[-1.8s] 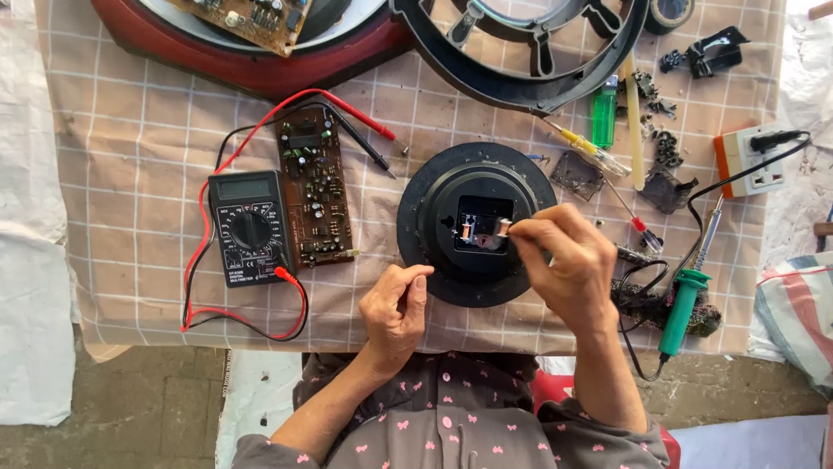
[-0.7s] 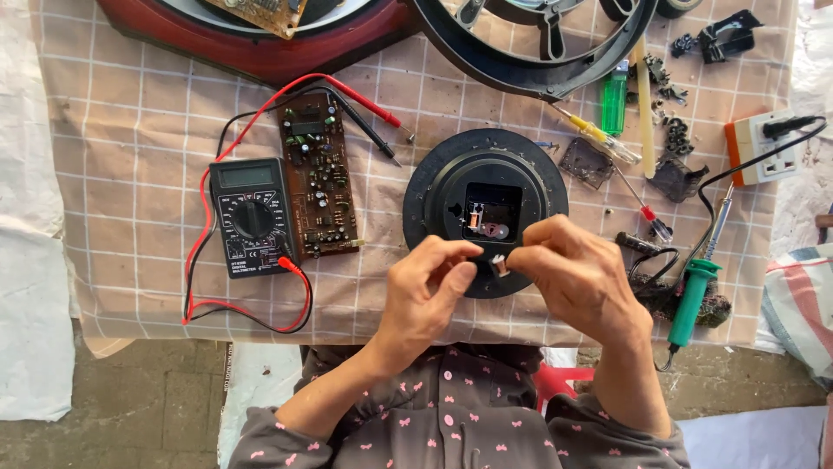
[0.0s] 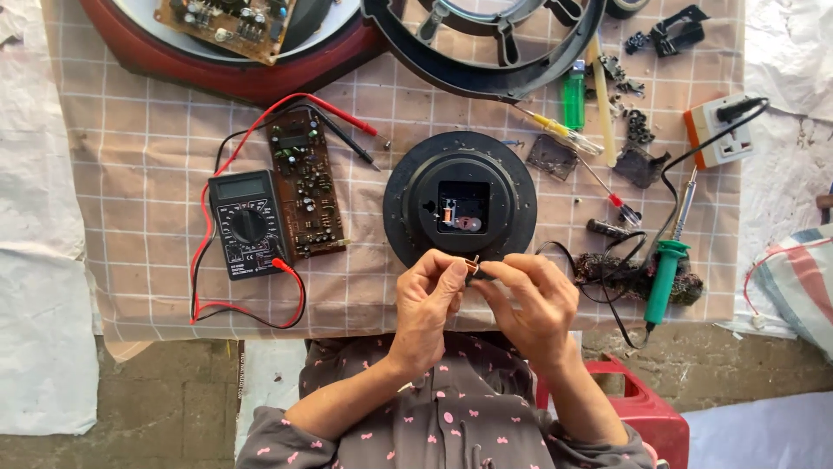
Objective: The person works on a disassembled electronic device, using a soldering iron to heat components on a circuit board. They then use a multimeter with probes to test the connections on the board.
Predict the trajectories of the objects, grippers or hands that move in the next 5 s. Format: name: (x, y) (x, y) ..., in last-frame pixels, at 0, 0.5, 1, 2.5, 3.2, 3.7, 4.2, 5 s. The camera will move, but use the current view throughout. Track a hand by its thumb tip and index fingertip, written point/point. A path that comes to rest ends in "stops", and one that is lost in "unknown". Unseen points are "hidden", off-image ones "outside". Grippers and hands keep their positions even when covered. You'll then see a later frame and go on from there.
small copper coil: (472, 266) (471, 258) (466, 222) stops
translucent grey plastic cover: (552, 156) (552, 156) (552, 156) (552, 156) (552, 156) (545, 152) (557, 171) (480, 283)
left hand: (462, 263)/(469, 272) (462, 253)/(468, 264) (415, 251)/(428, 249) (427, 233)/(462, 220) (367, 227)/(382, 211) (363, 228)/(375, 215) (365, 230)/(375, 214) (470, 297)/(461, 277)
right hand: (474, 274)/(478, 264) (479, 259)/(480, 255) (477, 222)/(476, 220) (521, 221)/(512, 212) (615, 210)/(617, 200) (550, 170)/(553, 173) (564, 181)/(567, 157) (498, 280)/(491, 269)

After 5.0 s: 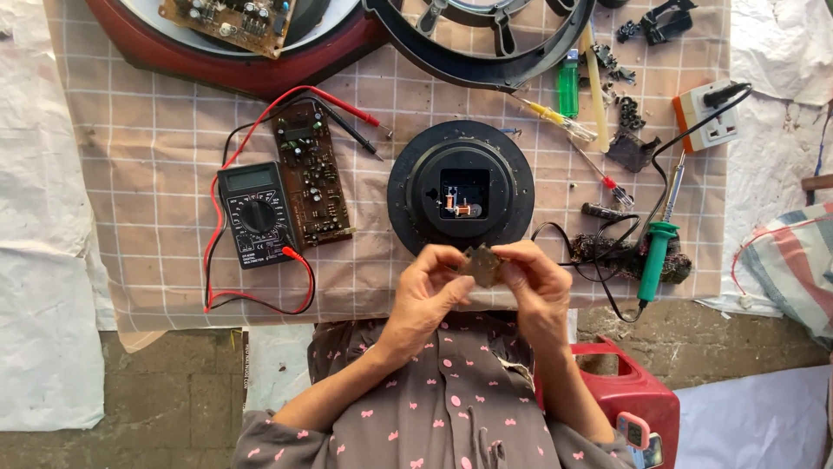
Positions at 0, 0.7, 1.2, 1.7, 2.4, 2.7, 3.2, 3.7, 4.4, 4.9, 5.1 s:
translucent grey plastic cover: (482, 266) (466, 213) (464, 202) (461, 201) (463, 200) (472, 199) (472, 200) (455, 185) (412, 107) stops
left hand: (473, 279)/(464, 260) (438, 207)/(442, 201) (425, 201)/(434, 191) (440, 206)/(434, 190) (449, 205)/(445, 185) (482, 219)/(474, 179) (482, 219)/(476, 183) (475, 203)/(467, 167) (425, 126)/(410, 95) (414, 115)/(405, 73) (392, 140)/(377, 113)
right hand: (499, 262)/(493, 252) (487, 205)/(494, 192) (485, 197)/(494, 185) (479, 196)/(489, 186) (479, 197)/(484, 183) (488, 199)/(488, 185) (505, 191)/(503, 185) (515, 189)/(510, 181) (594, 276)/(590, 270) (721, 307)/(724, 302) (742, 323)/(740, 316)

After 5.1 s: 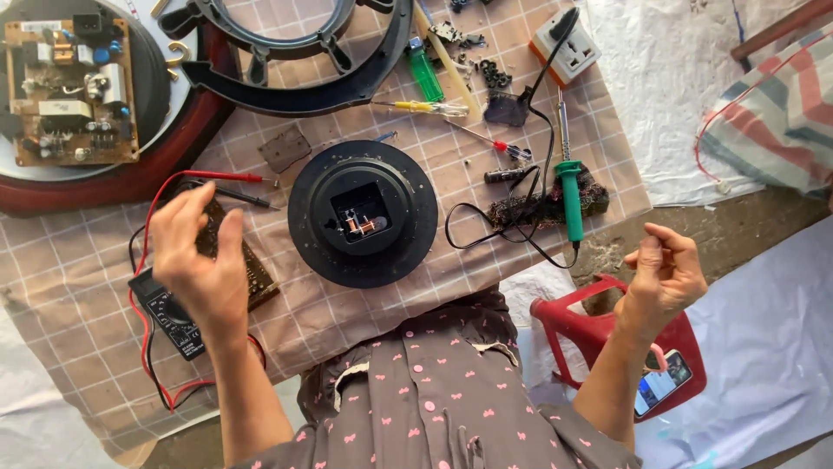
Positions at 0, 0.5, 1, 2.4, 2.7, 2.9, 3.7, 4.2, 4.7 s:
green soldering iron: (569, 177) (569, 177) (693, 170) (393, 219) (352, 217) (360, 229) (371, 204) (504, 192) (472, 183)
dark charred slab (soldering iron rest): (549, 206) (549, 206) (672, 230) (489, 249) (689, 254) (587, 198) (534, 167) stops
left hand: (237, 205)/(212, 188) (203, 286)/(193, 276) (344, 279)/(340, 261) (290, 262)/(322, 248) (262, 265)/(291, 247) (267, 273)/(298, 257) (264, 260)/(292, 246) (398, 270)/(407, 252) (317, 264)/(316, 249)
right hand: (651, 236)/(648, 230) (582, 222)/(611, 207) (670, 237)/(687, 242) (491, 262)/(498, 239) (728, 242)/(721, 214) (615, 183)/(607, 174) (597, 194)/(589, 202) (455, 215)/(456, 196) (419, 194)/(432, 190)

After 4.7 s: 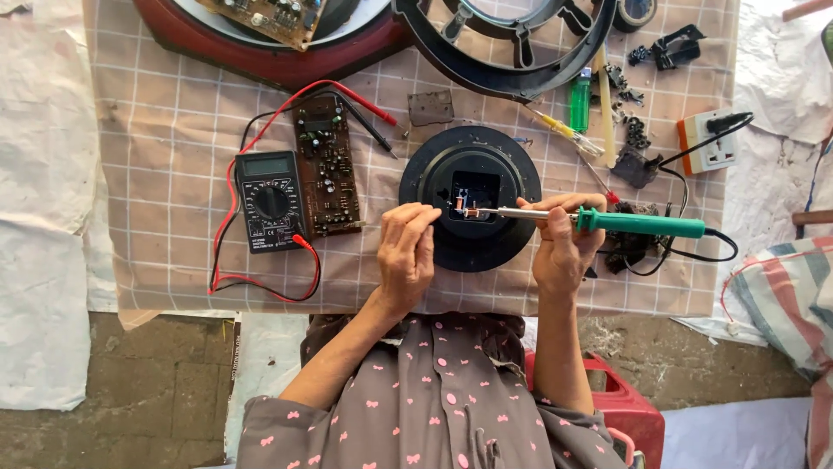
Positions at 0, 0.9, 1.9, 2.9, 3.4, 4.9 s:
green soldering iron: (595, 220) (583, 216) (588, 232) (585, 223) (586, 220) (574, 234)
left hand: (432, 224)/(441, 211) (425, 223)/(443, 211) (456, 231)/(467, 209) (469, 233)/(475, 209) stops
right hand: (561, 207)/(568, 209) (539, 204)/(554, 208) (551, 213)/(562, 218) (547, 205)/(561, 213) (546, 201)/(561, 210) (534, 211)/(550, 222)

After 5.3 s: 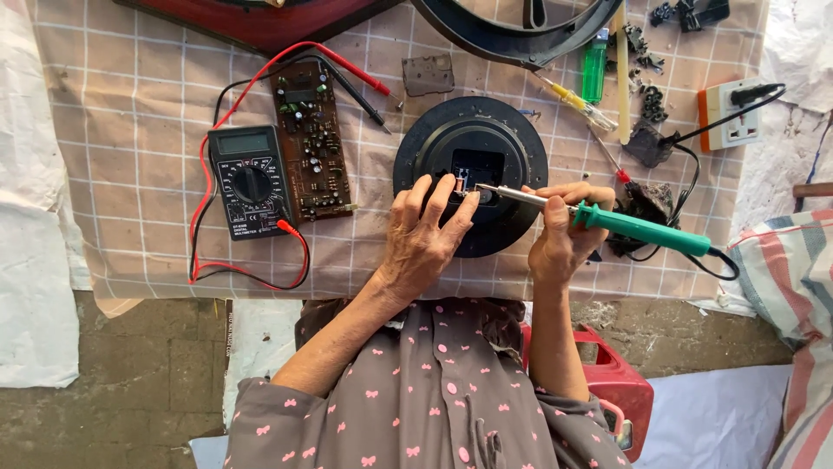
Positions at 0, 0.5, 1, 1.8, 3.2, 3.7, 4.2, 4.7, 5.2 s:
green soldering iron: (595, 218) (599, 220) (600, 226) (613, 236) (594, 229) (595, 232) (600, 224) (600, 214) (599, 203)
right hand: (558, 193)/(570, 203) (558, 199)/(573, 208) (558, 201)/(573, 210) (574, 211)/(585, 220) (553, 205)/(568, 215) (554, 207)/(567, 217) (561, 199)/(572, 211) (556, 192)/(570, 202) (559, 182)/(571, 191)

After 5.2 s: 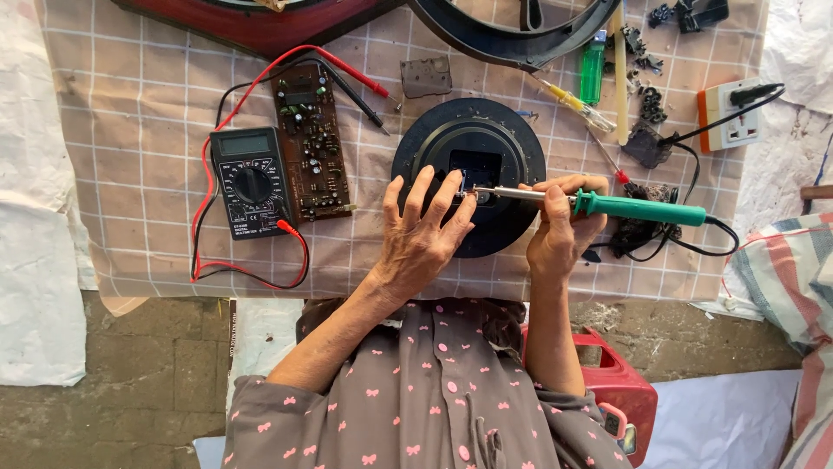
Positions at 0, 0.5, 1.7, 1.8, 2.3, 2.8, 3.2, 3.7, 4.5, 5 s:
right hand: (554, 182)/(566, 192) (553, 185)/(563, 192) (536, 183)/(550, 192) (538, 182)/(551, 190) (540, 180)/(551, 190) (546, 177)/(556, 187) (541, 174)/(553, 184) (549, 180)/(559, 188) (564, 191)/(570, 199) (559, 186)/(568, 196)

